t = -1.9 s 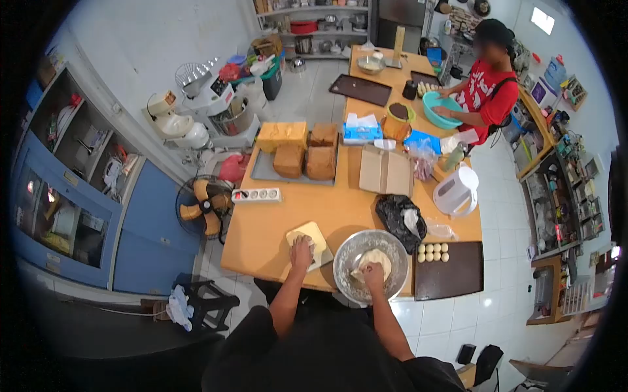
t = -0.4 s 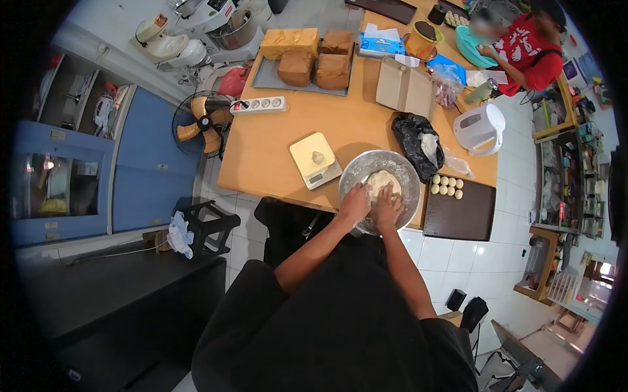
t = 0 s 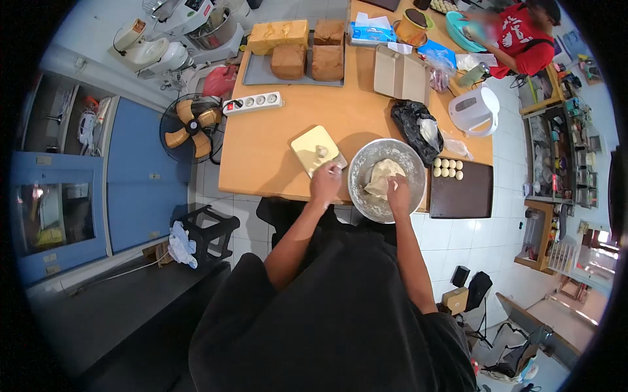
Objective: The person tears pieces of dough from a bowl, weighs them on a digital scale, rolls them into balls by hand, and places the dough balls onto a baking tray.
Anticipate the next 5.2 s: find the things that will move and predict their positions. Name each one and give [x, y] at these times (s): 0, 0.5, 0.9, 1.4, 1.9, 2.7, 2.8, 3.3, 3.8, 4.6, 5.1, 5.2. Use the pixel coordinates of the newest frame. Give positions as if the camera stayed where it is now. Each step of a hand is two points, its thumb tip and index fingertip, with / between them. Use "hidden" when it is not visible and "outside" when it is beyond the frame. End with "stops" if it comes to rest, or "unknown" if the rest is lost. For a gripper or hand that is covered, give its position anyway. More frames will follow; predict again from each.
small dough piece: [321, 151] [316, 148] [317, 145] [325, 154] [361, 175] [312, 154] [312, 149] stops
large lump of dough: [386, 177] [386, 178] [385, 177] [388, 175] [401, 175] [390, 178] stops
left hand: [336, 167]/[337, 166] [325, 157]/[318, 147] [321, 148]/[319, 141] [328, 151]/[332, 148] [368, 170]/[370, 168] [317, 153]/[317, 148] [314, 147]/[313, 142] [306, 144]/[301, 140] [373, 182]/[373, 177] [387, 184]/[384, 179] [377, 190]/[375, 189] [376, 188]/[372, 184]
right hand: [389, 179]/[393, 177] [386, 182]/[391, 180] [387, 177]/[390, 170] [380, 181]/[383, 173] [371, 169]/[370, 166] [390, 174]/[389, 170] [393, 173]/[392, 170] [399, 184]/[396, 194] [388, 183]/[388, 182] [389, 178]/[385, 177] [388, 186]/[378, 192] [389, 186]/[381, 191]

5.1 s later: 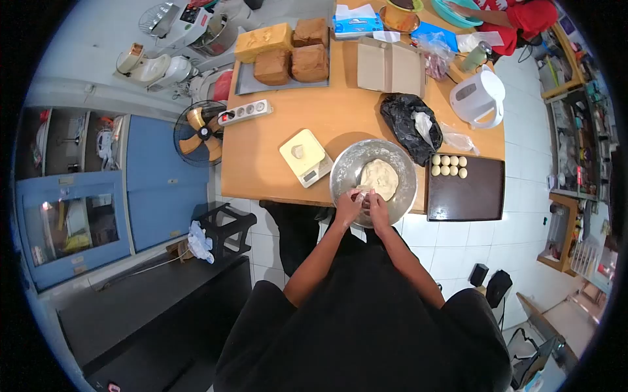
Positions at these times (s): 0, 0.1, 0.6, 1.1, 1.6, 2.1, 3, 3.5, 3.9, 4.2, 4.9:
small dough piece: [298, 151] [298, 151] [298, 151] [296, 151] [294, 148] [312, 160] [354, 176] [363, 184] [367, 183] [367, 181] [358, 189]
left hand: [362, 194]/[362, 192] [363, 191]/[360, 187] [359, 196]/[358, 192] [307, 158]/[299, 148] [294, 148]/[294, 143] [308, 156]/[317, 176] [348, 171]/[349, 171] [361, 173]/[366, 177] [366, 181]/[375, 182] [348, 163]/[358, 168] [349, 175]/[365, 188]
right hand: [373, 189]/[364, 195] [375, 190]/[370, 194] [370, 187]/[383, 182] [370, 182]/[383, 181] [398, 181]/[384, 186] [378, 185]/[364, 188] [359, 180]/[357, 179] [366, 190]/[362, 187] [367, 196]/[367, 182] [372, 188]/[373, 175] [358, 199]/[362, 192]

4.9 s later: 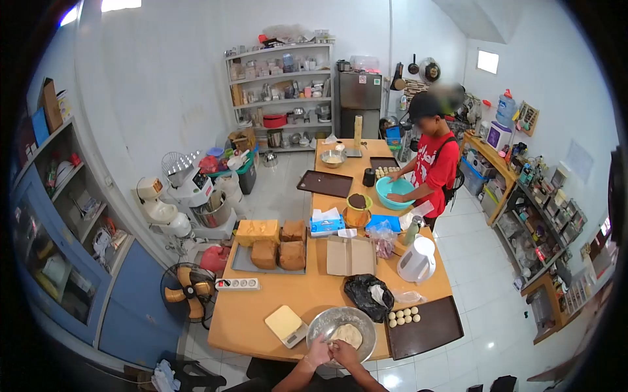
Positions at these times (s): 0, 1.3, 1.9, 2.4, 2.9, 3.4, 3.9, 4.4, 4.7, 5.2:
small dough piece: [331, 346] hidden [339, 340] [344, 350] [345, 345] [346, 341] hidden hidden hidden hidden
left hand: [323, 333]/[336, 341] [347, 338]/[348, 337] [337, 332]/[345, 331] [340, 334]/[348, 337] [347, 337]/[354, 340] [340, 330]/[344, 331] [326, 329]/[334, 322] [332, 328]/[345, 329] [336, 326]/[348, 326] [331, 331]/[341, 331]
right hand: [332, 348]/[334, 343] [343, 338]/[339, 335] [346, 330]/[339, 331] [349, 331]/[343, 329] [352, 326]/[353, 323] [352, 329]/[349, 335] [323, 330]/[328, 323] [337, 329]/[335, 328] [344, 326]/[342, 322] [336, 332]/[333, 329]

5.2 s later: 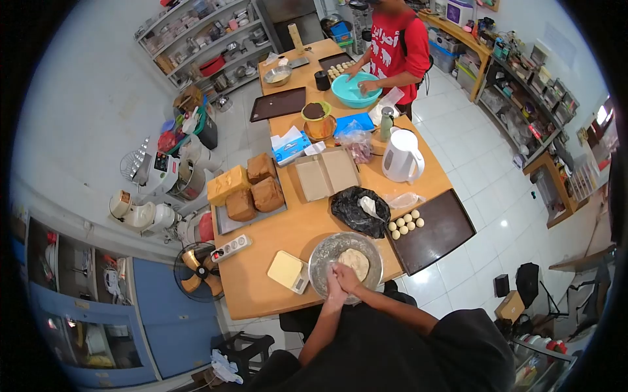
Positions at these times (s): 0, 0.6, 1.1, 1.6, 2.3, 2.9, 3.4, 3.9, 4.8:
small dough piece: hidden hidden hidden [347, 273] [333, 268] [340, 279] [336, 285] [356, 268] [331, 268]
left hand: [331, 267]/[342, 263] [323, 268]/[332, 266] [346, 273]/[341, 264] [338, 264]/[351, 261] [313, 258]/[330, 268] [326, 268]/[341, 267] [322, 267]/[329, 285] [342, 267]/[354, 260] [318, 258]/[326, 250]
right hand: [336, 267]/[333, 263] [331, 268]/[336, 265] [348, 263]/[340, 267] [344, 272]/[351, 258] [331, 275]/[334, 256] [342, 271]/[340, 268] [332, 292]/[333, 278] [362, 255]/[346, 261] [331, 271]/[329, 265]

